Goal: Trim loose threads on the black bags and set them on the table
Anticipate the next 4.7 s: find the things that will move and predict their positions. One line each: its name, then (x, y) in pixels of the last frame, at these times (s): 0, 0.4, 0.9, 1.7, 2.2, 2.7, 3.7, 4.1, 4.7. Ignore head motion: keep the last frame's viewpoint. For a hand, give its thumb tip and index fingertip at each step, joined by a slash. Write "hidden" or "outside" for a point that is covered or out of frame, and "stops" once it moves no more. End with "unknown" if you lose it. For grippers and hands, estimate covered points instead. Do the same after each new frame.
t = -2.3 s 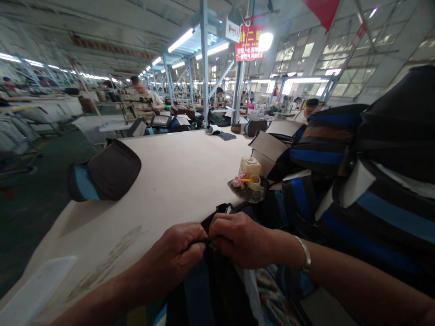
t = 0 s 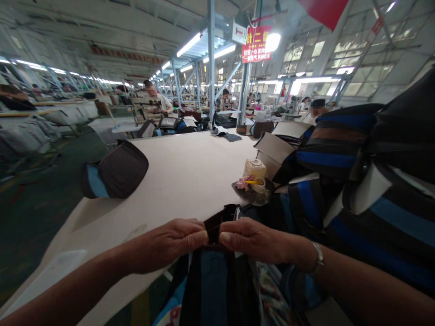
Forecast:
black bag with blue stripe and grey lining: (219, 276) (219, 278) (206, 266) (212, 272) (222, 282) (225, 273) (219, 281) (238, 284) (212, 283)
left hand: (209, 233)/(202, 255) (205, 252)/(189, 267) (194, 207)/(198, 214) (195, 201)/(197, 217) (232, 264)/(225, 256) (229, 250)/(225, 251) (237, 252)/(214, 261) (239, 255)/(226, 270) (197, 245)/(188, 259)
right hand: (223, 243)/(238, 251) (219, 258)/(239, 257) (233, 233)/(232, 231) (254, 255)/(249, 243) (239, 256)/(237, 250) (234, 247)/(237, 246) (247, 263)/(241, 257) (248, 240)/(249, 248) (225, 267)/(226, 241)

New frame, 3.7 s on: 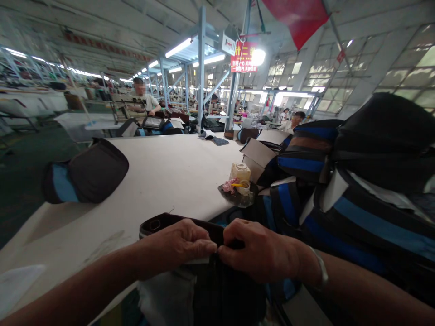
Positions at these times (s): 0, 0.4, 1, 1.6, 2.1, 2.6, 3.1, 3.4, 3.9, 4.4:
black bag with blue stripe and grey lining: (203, 281) (220, 279) (195, 283) (193, 297) (197, 293) (198, 289) (198, 288) (198, 290) (202, 295) (203, 295)
left hand: (220, 250)/(198, 262) (222, 252)/(209, 269) (181, 246)/(171, 262) (206, 274)/(200, 282) (200, 268)/(194, 277) unknown
right hand: (230, 261)/(224, 256) (231, 238)/(231, 246) (209, 265)/(210, 241) (209, 275)/(212, 266) (215, 258)/(213, 254) (212, 251)/(208, 253) (208, 260)/(210, 252) (213, 259)/(212, 263) (225, 246)/(211, 243) (216, 260)/(222, 265)

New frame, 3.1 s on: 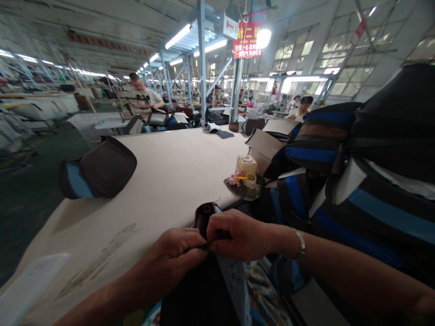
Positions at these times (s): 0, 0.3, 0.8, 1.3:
left hand: (207, 251)/(197, 269) (206, 251)/(201, 270) (215, 259)/(195, 279) (213, 248)/(202, 272)
right hand: (212, 254)/(214, 245) (217, 252)/(217, 256) (229, 240)/(215, 237) (221, 253)/(227, 258)

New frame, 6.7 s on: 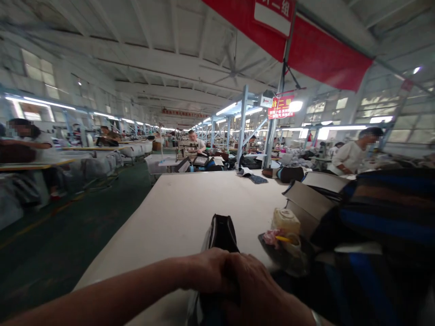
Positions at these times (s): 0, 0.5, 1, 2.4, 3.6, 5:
black bag with light blue stripe: (219, 267) outside (268, 318) outside outside outside
left hand: (238, 294)/(238, 285) outside (264, 316)/(251, 321) (268, 317)/(260, 325) outside outside
right hand: (231, 300)/(225, 270) (271, 323)/(267, 291) outside/(267, 319) (276, 320)/(270, 318) outside outside

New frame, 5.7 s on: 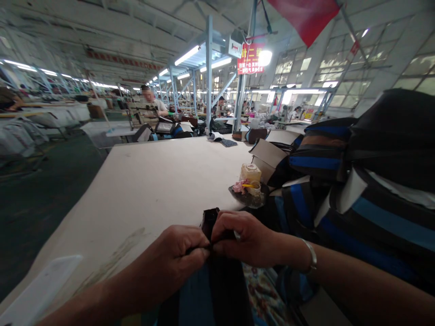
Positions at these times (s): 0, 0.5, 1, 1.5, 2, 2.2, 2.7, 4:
left hand: (208, 252)/(203, 270) (205, 252)/(205, 269) (204, 256)/(209, 272) (208, 257)/(207, 277) (203, 255)/(200, 272) (205, 254)/(197, 271) (203, 251)/(187, 267) (208, 251)/(187, 268)
right hand: (216, 251)/(218, 246) (227, 243)/(219, 244) (220, 253)/(214, 251) (225, 220)/(224, 225) (215, 252)/(208, 249) (216, 248)/(210, 249) (210, 239)/(216, 246) (219, 268)/(212, 263)

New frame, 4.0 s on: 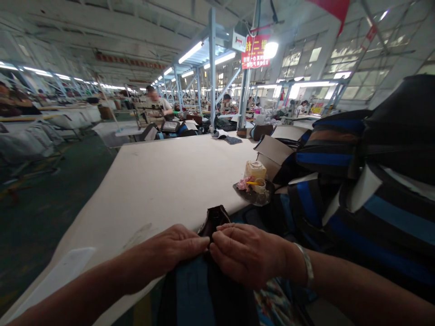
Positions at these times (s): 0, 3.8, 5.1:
black bag with brown stripe: hidden (199, 282) (227, 269)
right hand: (221, 264)/(213, 259) (239, 271)/(217, 224) (228, 239)/(230, 236)

